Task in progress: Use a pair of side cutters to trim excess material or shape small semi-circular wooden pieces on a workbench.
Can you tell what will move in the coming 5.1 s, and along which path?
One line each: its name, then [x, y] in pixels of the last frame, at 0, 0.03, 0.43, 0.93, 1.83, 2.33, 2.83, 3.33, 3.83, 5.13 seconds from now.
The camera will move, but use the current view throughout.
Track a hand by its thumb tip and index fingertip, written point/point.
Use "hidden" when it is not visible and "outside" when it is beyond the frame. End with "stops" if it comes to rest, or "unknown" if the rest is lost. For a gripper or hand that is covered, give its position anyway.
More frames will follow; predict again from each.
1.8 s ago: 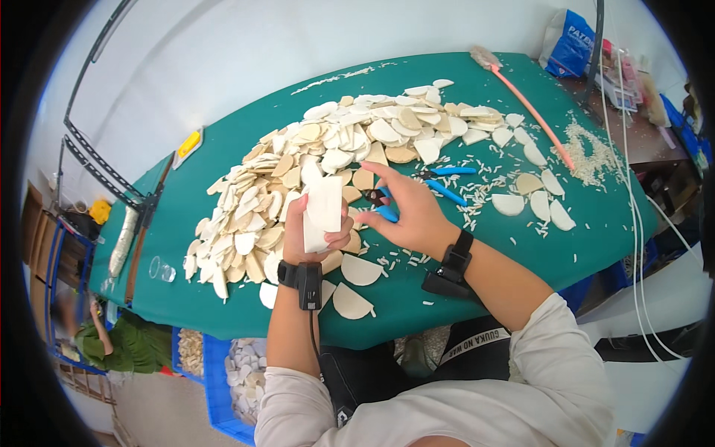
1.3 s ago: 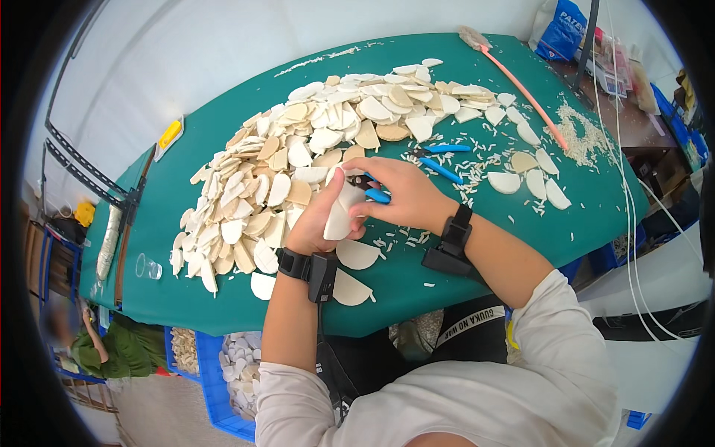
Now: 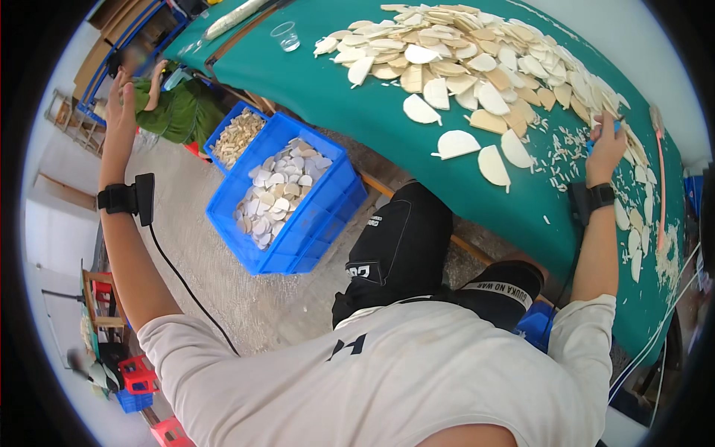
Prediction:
blue-handled side cutters: [603, 134] [602, 132] [573, 112] [563, 115] [555, 104] [555, 109] [555, 110] [555, 112] [561, 117] [560, 115]
white semicircular piece: [515, 149] [515, 149] [515, 149] [515, 149] [515, 149] [515, 149] [515, 149] [515, 149] [515, 149] [549, 106]
left hand: [129, 84]/[122, 72] [132, 80]/[126, 67] [267, 15]/[263, 4] [485, 73]/[463, 59] [538, 100]/[548, 69] [541, 105]/[542, 82] [542, 108]/[545, 88] [542, 107]/[544, 86] [541, 105]/[544, 82] [551, 87]/[539, 100]
right hand: [608, 112]/[600, 116] [606, 111]/[597, 115] [568, 102]/[567, 110] [560, 105]/[561, 111] [549, 109]/[558, 94] [547, 113]/[554, 98] [548, 115]/[555, 100] [549, 116]/[555, 105] [555, 120]/[560, 115] [546, 120]/[562, 88]

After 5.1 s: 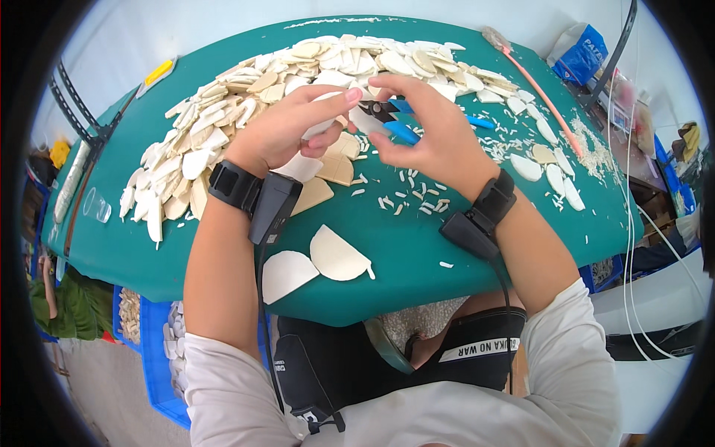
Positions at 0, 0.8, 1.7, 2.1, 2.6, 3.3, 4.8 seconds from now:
blue-handled side cutters: [391, 118] [409, 104] [407, 102] [410, 102] [411, 104] [348, 250] [348, 207]
white semicircular piece: [321, 113] [312, 90] [312, 88] [317, 90] [318, 93] [282, 96] [295, 110]
white semicircular piece: [366, 120] [363, 74] [362, 74] [367, 78] [366, 80] [296, 69] [315, 91]
white semicircular piece: [337, 256] [337, 256] [337, 256] [337, 256] [337, 256] [335, 257] [328, 211]
left hand: [359, 91]/[356, 117] [344, 80]/[349, 77] [344, 84]/[348, 79] [350, 87]/[351, 81] [349, 87]/[349, 85] [288, 67]/[297, 63] [296, 84]/[308, 80]
right hand: [377, 137]/[375, 81] [391, 106]/[398, 97] [392, 104]/[401, 95] [394, 103]/[401, 99] [397, 107]/[409, 112] [353, 289]/[349, 233] [345, 230]/[345, 196]

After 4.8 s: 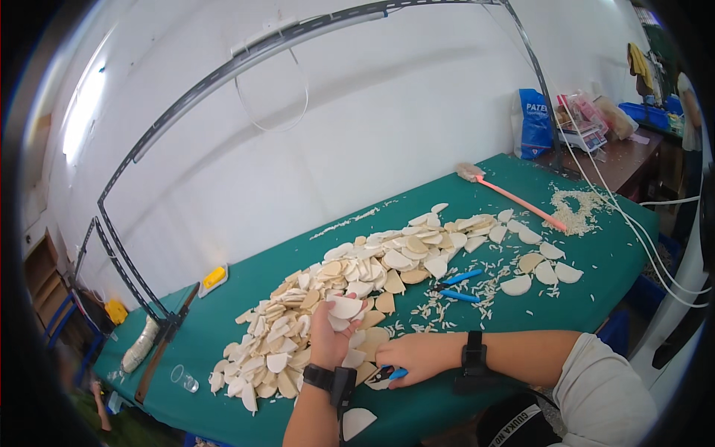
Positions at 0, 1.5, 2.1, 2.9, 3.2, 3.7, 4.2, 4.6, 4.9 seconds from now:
blue-handled side cutters: [391, 373] [404, 297] stops
white semicircular piece: [337, 320] [337, 309] stops
white semicircular piece: [345, 306] [355, 319] [365, 319] [365, 319] [367, 319] stops
white semicircular piece: [378, 379] [360, 300] [368, 300] [367, 299] [369, 300] stops
left hand: [332, 303]/[339, 296] [352, 296]/[358, 291] [357, 295]/[356, 292] [359, 295]/[355, 292] [362, 296]/[358, 293] [365, 298]/[359, 293] stops
right hand: [392, 388]/[388, 367] [385, 304]/[398, 292] [382, 313]/[395, 307] [382, 307]/[392, 312] stops

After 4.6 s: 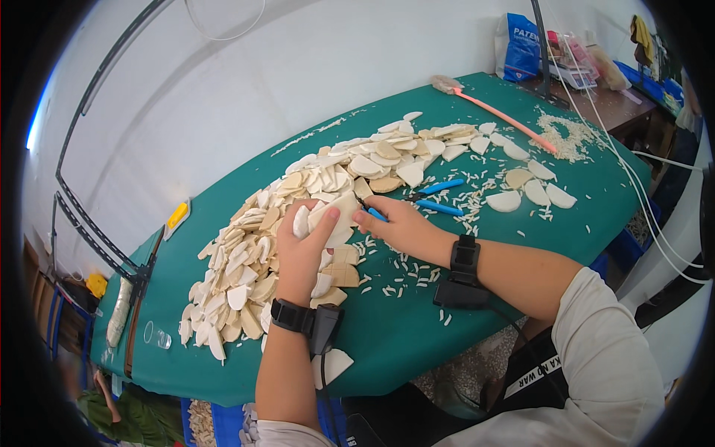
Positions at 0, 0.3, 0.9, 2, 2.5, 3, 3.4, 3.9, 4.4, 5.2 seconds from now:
blue-handled side cutters: [374, 212] [374, 213] [373, 211] [374, 216] [367, 230] [375, 360] [375, 359] [374, 350] [373, 350] [400, 199]
white semicircular piece: [301, 221] [300, 221] [295, 222] [290, 218] [273, 218] [259, 217] [255, 215] [265, 213] [273, 217] [309, 219]
white semicircular piece: [337, 236] [337, 237] [334, 238] [330, 236] [312, 227] [299, 218] [293, 211] [305, 217] [310, 225] [342, 240]
white semicircular piece: [341, 212] [340, 213] [337, 212] [332, 212] [311, 206] [290, 201] [285, 198] [297, 200] [306, 203] [345, 217]
white semicircular piece: [332, 365] [332, 365] [332, 365] [332, 365] [332, 365] [331, 365] [330, 366] [341, 361] [355, 358] [376, 192]
left hand: [334, 209]/[325, 204] [332, 209]/[324, 205] [327, 209]/[320, 205] [320, 205]/[316, 201] [296, 204]/[291, 196] [285, 210]/[278, 198] [295, 214]/[271, 188] [285, 193]/[285, 193] [294, 198]/[293, 198] [336, 208]/[332, 203]
right hand: [353, 215]/[364, 225] [352, 216]/[364, 225] [351, 215]/[369, 220] [349, 224]/[364, 225] [348, 256]/[353, 245] [381, 369]/[353, 358] [376, 368]/[343, 361] [376, 357]/[357, 352] [379, 365]/[366, 344] [377, 179]/[378, 185]

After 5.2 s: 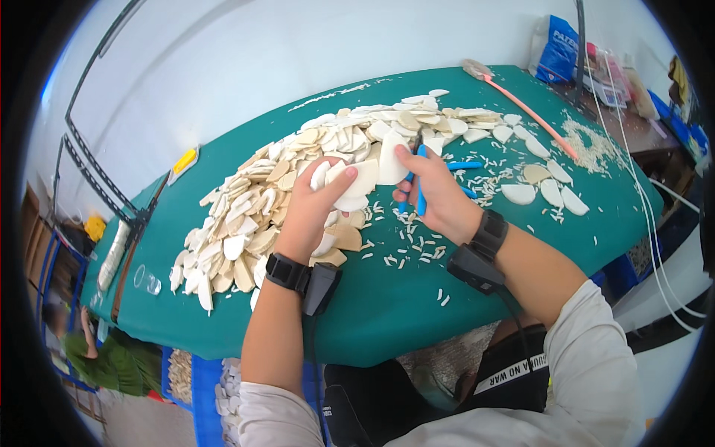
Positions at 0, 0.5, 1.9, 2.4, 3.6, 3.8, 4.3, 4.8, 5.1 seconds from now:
blue-handled side cutters: [416, 170] [409, 177] [389, 177] [388, 178] [372, 186] [404, 161] [405, 168] [410, 178] [399, 189]
white semicircular piece: [320, 175] [323, 178] [297, 172] [294, 173] [242, 203] [118, 375] hidden hidden hidden
white semicircular piece: [351, 201] [355, 204] [332, 200] [328, 202] [238, 192] [93, 362] hidden hidden hidden
white semicircular piece: [357, 179] [359, 184] [336, 186] [331, 191] [235, 176] [74, 341] hidden hidden hidden
white semicircular piece: [392, 159] [384, 163] [345, 163] [344, 168] [231, 155] [43, 292] hidden hidden hidden
left hand: [349, 167]/[345, 163] [356, 174]/[351, 166] [330, 172]/[318, 154] [328, 177]/[316, 158] [236, 177]/[234, 158] [63, 344]/[78, 310] [236, 440]/outside [344, 432]/[310, 410] [331, 437]/[304, 417]
right hand: [396, 146]/[395, 152] [392, 146]/[387, 157] [368, 168]/[370, 189] [365, 172]/[371, 194] [355, 187]/[376, 197] [386, 167]/[388, 171] [389, 166]/[390, 170] [396, 179]/[395, 179] [360, 194]/[366, 179]

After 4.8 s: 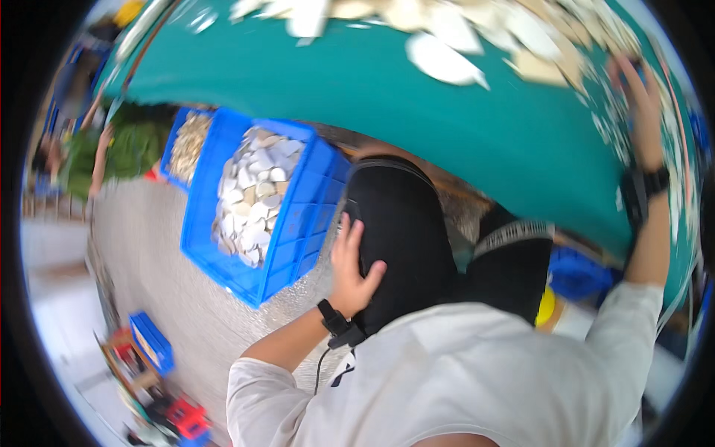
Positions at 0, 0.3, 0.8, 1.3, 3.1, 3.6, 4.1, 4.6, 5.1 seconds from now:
blue-handled side cutters: [631, 76] [623, 74] [608, 72] [589, 70] [562, 79] [578, 76] [606, 71] [660, 86] hidden
tan semicircular piece: [617, 78] [617, 78] [617, 78] [617, 78] [617, 78] [608, 52] [627, 53] [674, 96] hidden
left hand: [382, 267]/[356, 225] [368, 270]/[345, 232] [378, 259]/[353, 222] [383, 240]/[368, 204] [637, 222]/[631, 215] [613, 269]/[603, 248] [642, 297]/[637, 276] [620, 105]/[612, 67] [642, 73]/[633, 51]
right hand: [623, 64]/[615, 60] [602, 45]/[597, 35] [600, 64]/[597, 52] [589, 81]/[593, 66] [550, 96]/[566, 83] [571, 85]/[581, 52] [593, 69]/[609, 36] [644, 59]/[647, 44] unknown

